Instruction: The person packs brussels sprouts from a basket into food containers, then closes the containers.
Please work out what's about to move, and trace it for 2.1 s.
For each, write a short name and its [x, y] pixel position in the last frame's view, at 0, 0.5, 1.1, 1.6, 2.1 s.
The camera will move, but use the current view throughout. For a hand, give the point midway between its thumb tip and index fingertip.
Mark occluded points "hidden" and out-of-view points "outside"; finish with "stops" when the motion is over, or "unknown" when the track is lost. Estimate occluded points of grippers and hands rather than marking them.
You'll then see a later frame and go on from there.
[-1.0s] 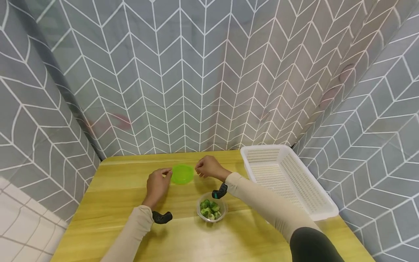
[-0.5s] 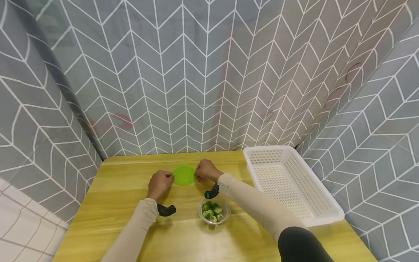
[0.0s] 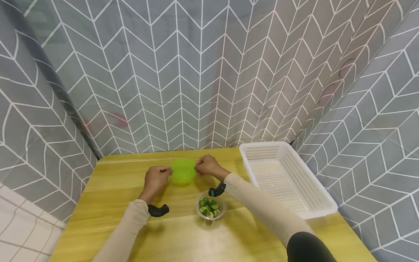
round green plastic lid: [183, 169] [206, 186] [211, 202] stops
left hand: [170, 171] [190, 190] [196, 206] stops
right hand: [194, 170] [217, 188] [222, 200] stops

